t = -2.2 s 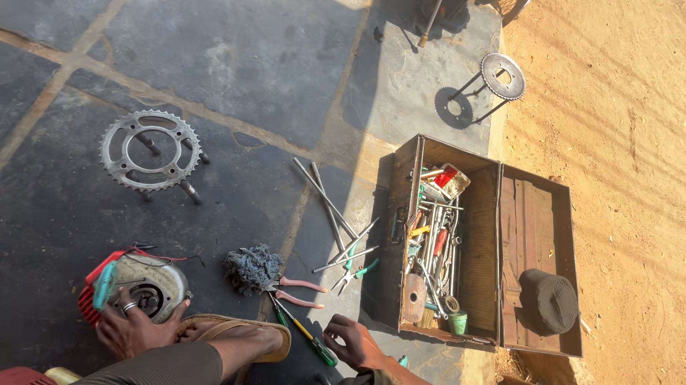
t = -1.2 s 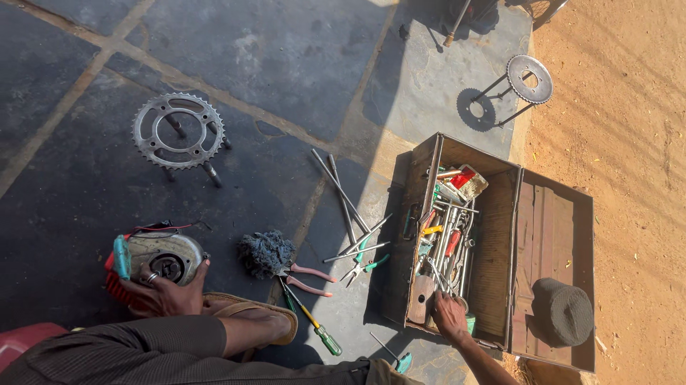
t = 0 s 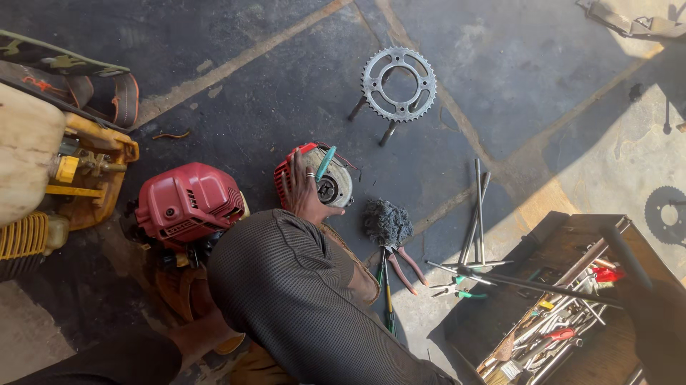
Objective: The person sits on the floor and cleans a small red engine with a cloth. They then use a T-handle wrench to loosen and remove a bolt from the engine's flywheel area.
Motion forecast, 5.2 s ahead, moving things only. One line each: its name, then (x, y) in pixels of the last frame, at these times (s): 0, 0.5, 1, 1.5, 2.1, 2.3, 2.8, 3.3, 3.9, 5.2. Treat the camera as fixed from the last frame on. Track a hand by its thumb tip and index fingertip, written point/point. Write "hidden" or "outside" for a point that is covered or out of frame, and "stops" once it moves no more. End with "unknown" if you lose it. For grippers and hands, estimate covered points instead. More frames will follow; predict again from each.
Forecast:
large T-handle socket wrench: (584, 294) (382, 175) (360, 171) (364, 170) (348, 167) (347, 163) (339, 153) (331, 143) (328, 139) (331, 149)
left hand: (340, 213)/(305, 162) (342, 216)/(312, 154) (346, 214)/(310, 153) (348, 212)/(306, 154) (345, 209)/(312, 153) (347, 209)/(311, 152) (341, 214)/(317, 148) (347, 210)/(323, 149) (350, 202)/(323, 167) (315, 147)/(304, 154)
right hand: (640, 308)/(628, 299) (385, 172)/(388, 169) (362, 165)/(371, 163) (356, 163)/(372, 166) (348, 166)/(356, 166) (343, 159)/(353, 158) (334, 147)/(343, 141) (326, 145)/(337, 142) (317, 134)/(327, 134) (311, 149)/(328, 146)

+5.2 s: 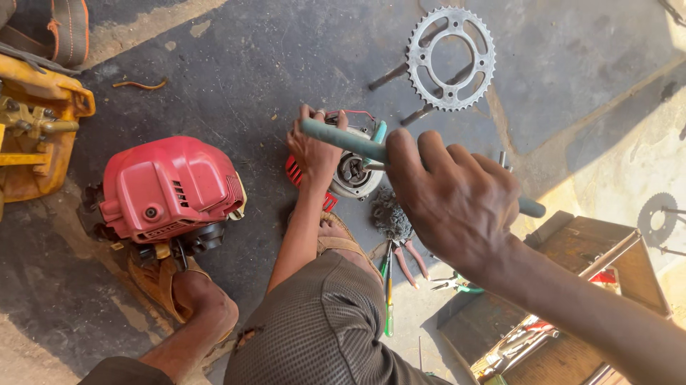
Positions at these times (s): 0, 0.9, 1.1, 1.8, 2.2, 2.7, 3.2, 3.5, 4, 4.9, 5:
small red and silver engine: (341, 166) (334, 169) (329, 173) (325, 175) (328, 172) (324, 165) (323, 162) (324, 161) (327, 156) (334, 154) (334, 154)
large T-handle socket wrench: (413, 166) (421, 119) (413, 119) (423, 158) (430, 142) (356, 230) (402, 193) (401, 191) (412, 213) (427, 200) (429, 198)
left hand: (342, 117)/(324, 122) (367, 135)/(347, 129) (365, 136)/(349, 129) (362, 136)/(348, 131) (362, 136)/(349, 131) (368, 143)/(352, 133) (371, 141)/(356, 132) (371, 141)/(353, 133) (370, 142)/(355, 132) (362, 134)/(346, 126) (362, 134)/(345, 125)
right hand: (383, 160)/(409, 160) (415, 122)/(427, 112) (408, 120)/(427, 99) (424, 154)/(445, 147) (434, 138)/(455, 135) (315, 227)/(336, 205) (418, 185)/(420, 196) (413, 179)/(417, 190) (412, 207)/(426, 208) (399, 197)/(436, 208) (400, 193)/(437, 206)

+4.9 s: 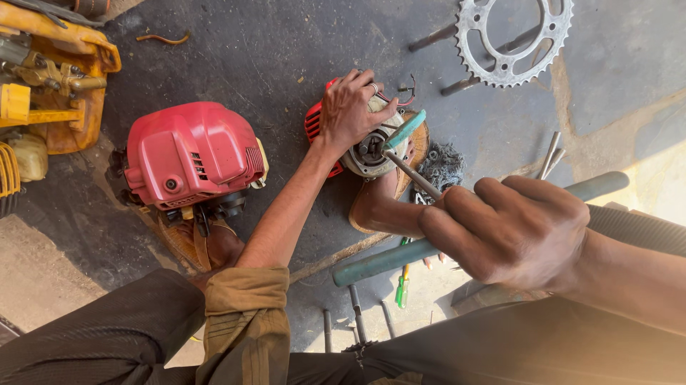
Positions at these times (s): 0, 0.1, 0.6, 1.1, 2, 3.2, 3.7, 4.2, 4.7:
small red and silver engine: (359, 128) (358, 129) (357, 130) (367, 125) (366, 125) (355, 187) stops
large T-handle socket wrench: (456, 214) (458, 212) (460, 215) (440, 214) (476, 202) (483, 291) (456, 259) (438, 256) (417, 262)
left hand: (396, 104)/(379, 92) (395, 103)/(378, 90) (392, 102)/(374, 91) (423, 90)/(402, 88) (410, 96)/(401, 88) (460, 224)/(482, 205) (447, 221)/(475, 207) (450, 224)/(462, 211) (435, 236)/(441, 215)
right hand: (422, 205)/(465, 226) (423, 200)/(467, 225) (448, 200)/(474, 223) (440, 230)/(449, 223) (463, 216)/(476, 152) outside (516, 354)/(558, 308) (471, 339)/(474, 353) (486, 341)/(501, 310)

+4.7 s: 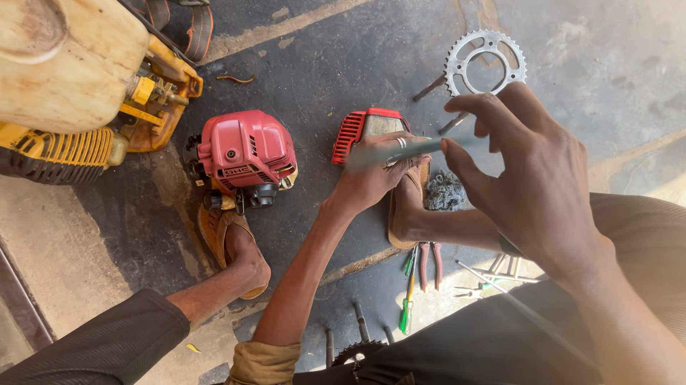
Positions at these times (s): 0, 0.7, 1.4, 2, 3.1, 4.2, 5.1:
small red and silver engine: (372, 139) (372, 139) (371, 144) (371, 144) (368, 147) (373, 147) (376, 152)
large T-handle socket wrench: (413, 150) (441, 143) (441, 117) (426, 112) (404, 113) (429, 108) (418, 115)
left hand: (425, 160)/(428, 145) (426, 155)/(426, 139) (396, 177)/(360, 132) (404, 175)/(361, 136) (397, 174)/(361, 137) (402, 173)/(359, 140) (391, 119)/(380, 114)
right hand: (451, 150)/(453, 114) (409, 179)/(398, 124) (448, 111)/(446, 57) (430, 110)/(425, 58) (414, 142)/(408, 83) (423, 121)/(438, 62) (427, 131)/(417, 86)

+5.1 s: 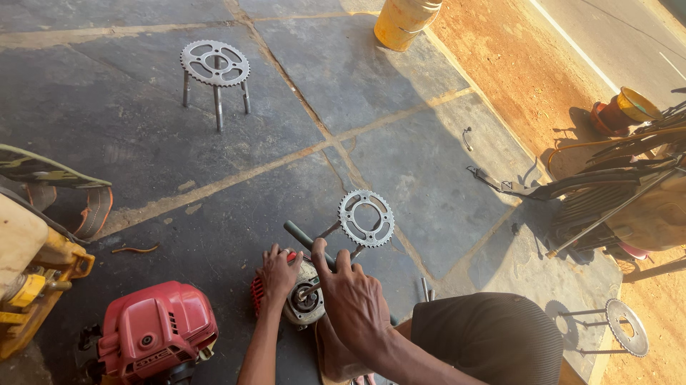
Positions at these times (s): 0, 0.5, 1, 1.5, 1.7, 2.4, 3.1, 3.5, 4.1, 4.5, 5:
large T-handle socket wrench: (329, 267) (326, 271) (341, 269) (347, 253) (308, 336) (308, 269) (313, 304) (307, 319) (319, 297) (328, 307) (330, 293)
left hand: (301, 255)/(289, 251) (300, 252)/(286, 255) (296, 252)/(290, 254) (296, 249)/(291, 252) (316, 256)/(310, 260) (287, 250)/(282, 239) (318, 304)/(321, 285) (312, 310)/(316, 292) (327, 311)/(325, 295) (322, 309)/(322, 292) (330, 310)/(327, 294)
right hand: (339, 279)/(323, 243) (332, 274)/(333, 266) (337, 268)/(345, 261) (346, 249)/(353, 244) (279, 327)/(294, 339) (292, 311)/(297, 286) (336, 323)/(313, 302) (348, 318)/(343, 322) (334, 309)/(350, 290) (320, 323)/(336, 280) (337, 325)/(340, 304)

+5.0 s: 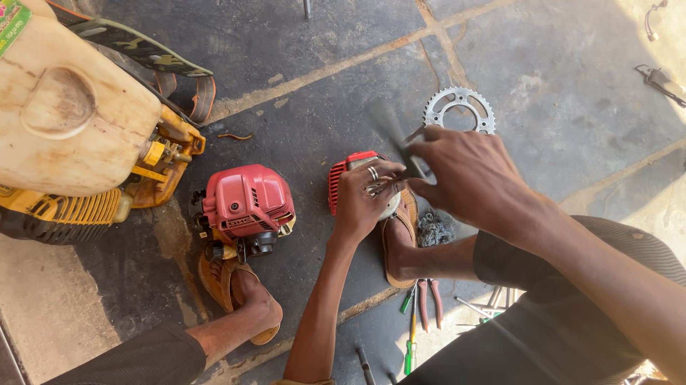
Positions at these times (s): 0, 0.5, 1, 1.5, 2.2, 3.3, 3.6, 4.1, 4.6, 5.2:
large T-handle socket wrench: (407, 163) (406, 168) (386, 164) (424, 169) (409, 170) (406, 170) (401, 175) (386, 166) (321, 121) (328, 117)
small teal T-handle key: hidden hidden hidden hidden hidden hidden (405, 170) (405, 170) (405, 170) (423, 181)
left hand: (405, 183)/(404, 168) (400, 178)/(401, 165) (394, 180)/(395, 164) (405, 183)/(399, 165) (409, 188)/(412, 180) (390, 184)/(395, 170) (382, 188)/(391, 172) (371, 180)/(380, 163) (321, 134)/(324, 128) (328, 132)/(323, 122)
right hand: (409, 186)/(416, 170) (422, 165)/(405, 166) (400, 169)/(415, 141) (400, 176)/(391, 165) (413, 178)/(383, 159) (416, 145)/(404, 142) (420, 140)/(407, 140) (426, 137)/(412, 132) (445, 243)/(422, 229) (403, 204)/(397, 188)

